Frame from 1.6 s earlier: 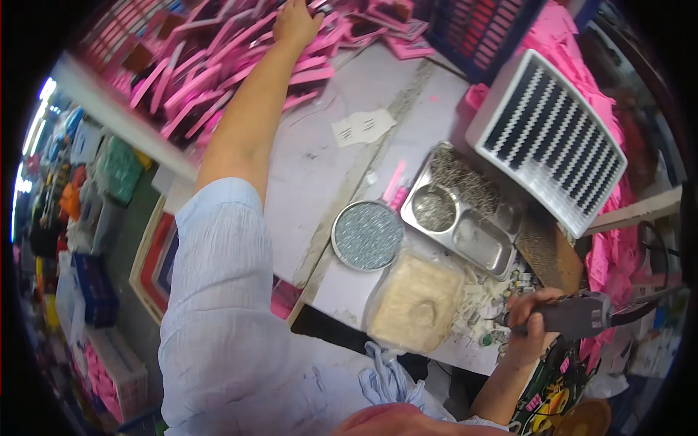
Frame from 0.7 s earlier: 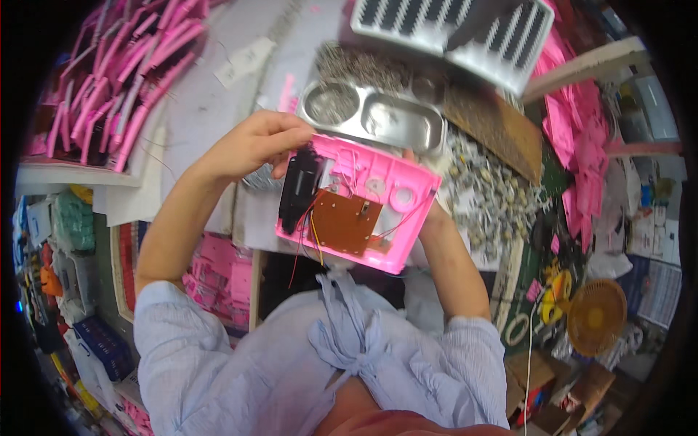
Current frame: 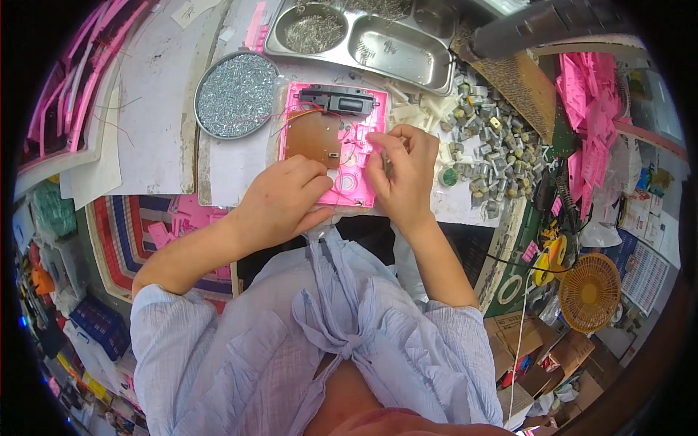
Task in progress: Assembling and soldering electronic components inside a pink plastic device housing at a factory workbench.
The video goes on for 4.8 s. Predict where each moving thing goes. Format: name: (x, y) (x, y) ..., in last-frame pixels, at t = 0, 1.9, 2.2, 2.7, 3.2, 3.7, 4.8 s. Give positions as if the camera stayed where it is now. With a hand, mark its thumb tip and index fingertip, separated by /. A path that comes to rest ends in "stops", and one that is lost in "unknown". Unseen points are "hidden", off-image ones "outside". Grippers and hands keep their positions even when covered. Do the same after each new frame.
left hand: (323, 212)/(327, 187) (292, 247)/(287, 242) (290, 215)/(288, 203) (288, 217)/(286, 205) (287, 213)/(284, 203) (287, 211)/(286, 202) (341, 85)/(342, 74)
right hand: (374, 155)/(376, 136) (297, 217)/(294, 200) (315, 206)/(316, 187) outside outside (352, 189)/(351, 178) (405, 172)/(408, 162)

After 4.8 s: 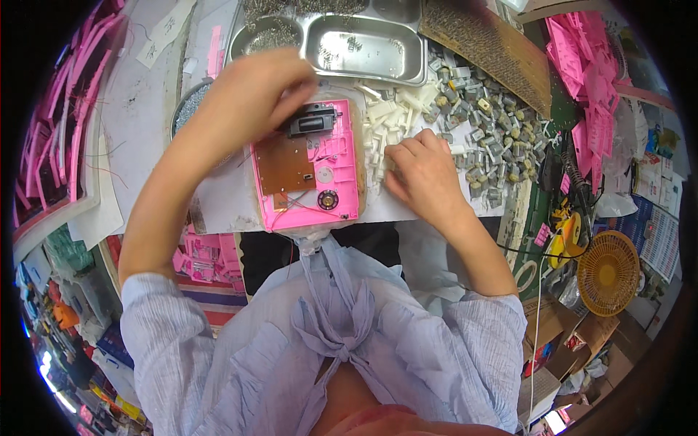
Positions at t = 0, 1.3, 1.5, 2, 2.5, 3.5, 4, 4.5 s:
white plastic plunger piece: hidden (342, 220) (369, 228) (381, 200) (380, 190) (327, 176) (338, 175) (338, 175)
left hand: (306, 97)/(305, 85) (323, 225)/(333, 225) (328, 231)/(334, 226) (339, 149)/(332, 141) (332, 153)/(326, 148) (309, 169)/(309, 164) (307, 170)/(306, 166) (417, 145)/(399, 141)
right hand: (394, 172)/(395, 162) (360, 226)/(351, 213) (380, 235)/(368, 212) (391, 215)/(387, 192) (389, 203)/(389, 180) (339, 182)/(340, 171) (458, 130)/(449, 117) (422, 155)/(425, 132)

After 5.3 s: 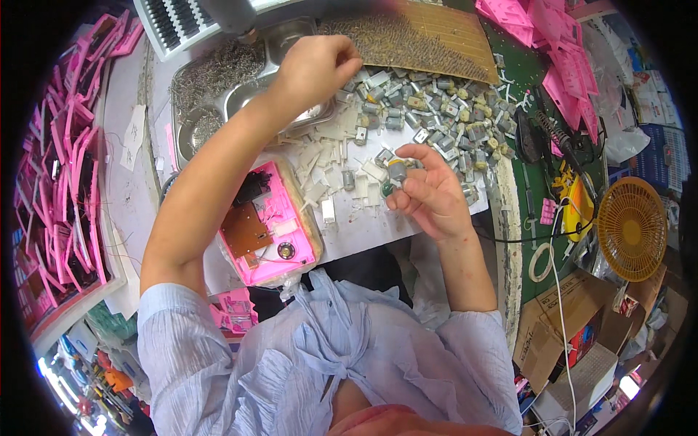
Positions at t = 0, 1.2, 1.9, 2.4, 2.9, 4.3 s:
small gray motor with yellow end: (397, 171) (423, 192) (405, 185) (311, 237) (309, 245) (306, 247)
left hand: (359, 67)/(353, 62) (359, 46)/(348, 49) (306, 180)/(308, 168) (299, 254)/(291, 233) (295, 256)/(286, 246) (291, 261)/(283, 241)
right hand: (407, 183)/(396, 154) (423, 204)/(422, 180) (405, 193)/(399, 175) (315, 249)/(304, 220) (307, 255)/(295, 215) (305, 261)/(295, 233)

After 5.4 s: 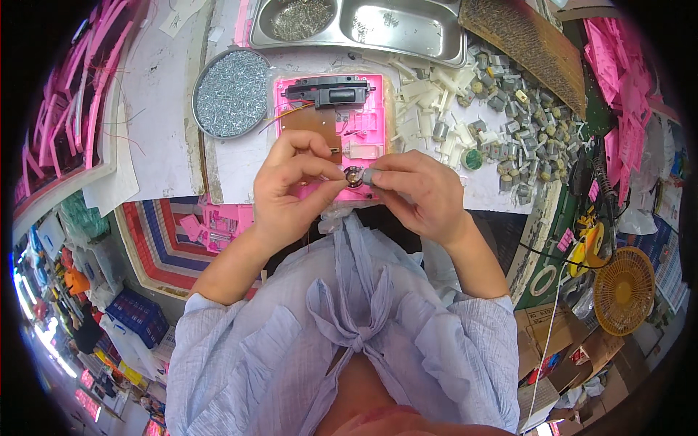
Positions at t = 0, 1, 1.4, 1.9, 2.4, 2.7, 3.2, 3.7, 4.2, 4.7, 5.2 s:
small gray motor with yellow end: (371, 175) (428, 201) (432, 194) (482, 162) (423, 184) (453, 158) (508, 166) (512, 174) (458, 152) (452, 158) (510, 165)
left hand: (337, 182)/(335, 173) (403, 203)/(409, 194) (406, 194)/(411, 185) (394, 189)/(399, 179) (389, 194)/(394, 185) (375, 179)/(378, 170) (414, 171)/(423, 164) (419, 165)/(426, 162) (403, 150)/(413, 144) (413, 167)/(418, 157) (435, 113)/(460, 103)
right hand: (376, 193)/(375, 178) (428, 215)/(423, 176) (428, 208)/(433, 169) (477, 172)/(483, 152) (425, 198)/(419, 159) (456, 172)/(447, 133) (513, 179)/(508, 140) (513, 189)/(509, 150) (457, 171)/(450, 127) (447, 175)/(445, 131) (505, 176)/(511, 143)

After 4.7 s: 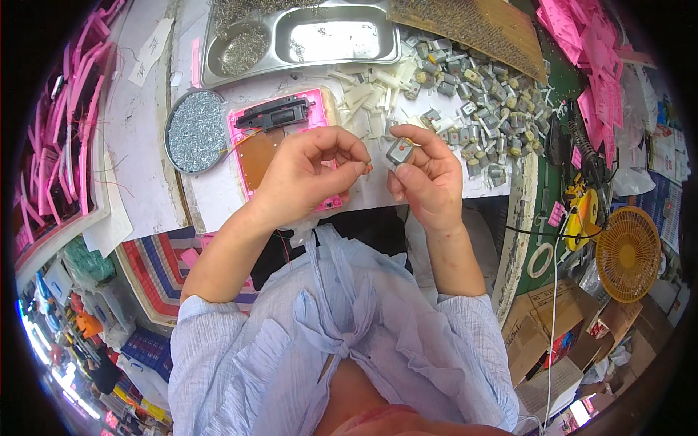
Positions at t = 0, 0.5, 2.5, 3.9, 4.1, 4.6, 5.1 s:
small gray motor with yellow end: (400, 152) (467, 146) (341, 185) (330, 197) (333, 189) (354, 138) (319, 136)
left hand: (361, 169)/(365, 158) (377, 112)/(397, 96) (318, 198)/(326, 180) (308, 205)/(303, 196) (303, 194)/(297, 185) (318, 153)/(311, 144) (286, 181)/(280, 166)
right hand: (396, 170)/(390, 127) (463, 159)/(464, 124) (343, 203)/(334, 165) (338, 211)/(328, 188) (341, 199)/(329, 178) (365, 156)/(357, 130) (333, 144)/(326, 127)

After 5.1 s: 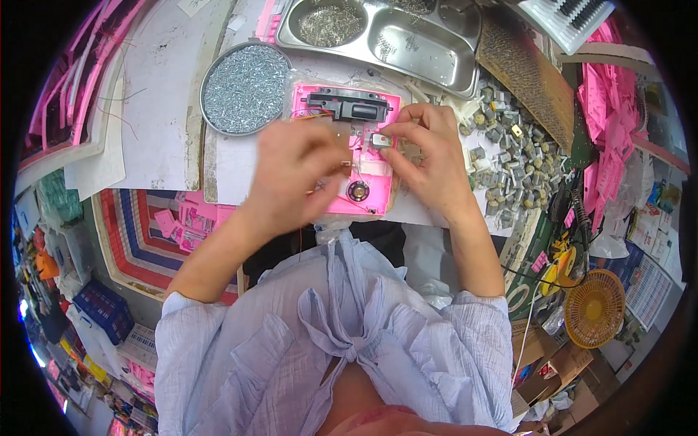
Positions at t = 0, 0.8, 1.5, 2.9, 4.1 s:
black soldering iron: (580, 218) (580, 218) (580, 218) (514, 225) (433, 218)
left hand: (336, 175)/(338, 158) (319, 156)/(318, 146) (368, 141)/(375, 134) (366, 150)/(366, 143) (366, 149)/(367, 143)
right hand: (389, 152)/(389, 134) (364, 140)/(357, 122) (385, 146)/(390, 137) (529, 262)/(532, 230) (414, 224)/(434, 217)

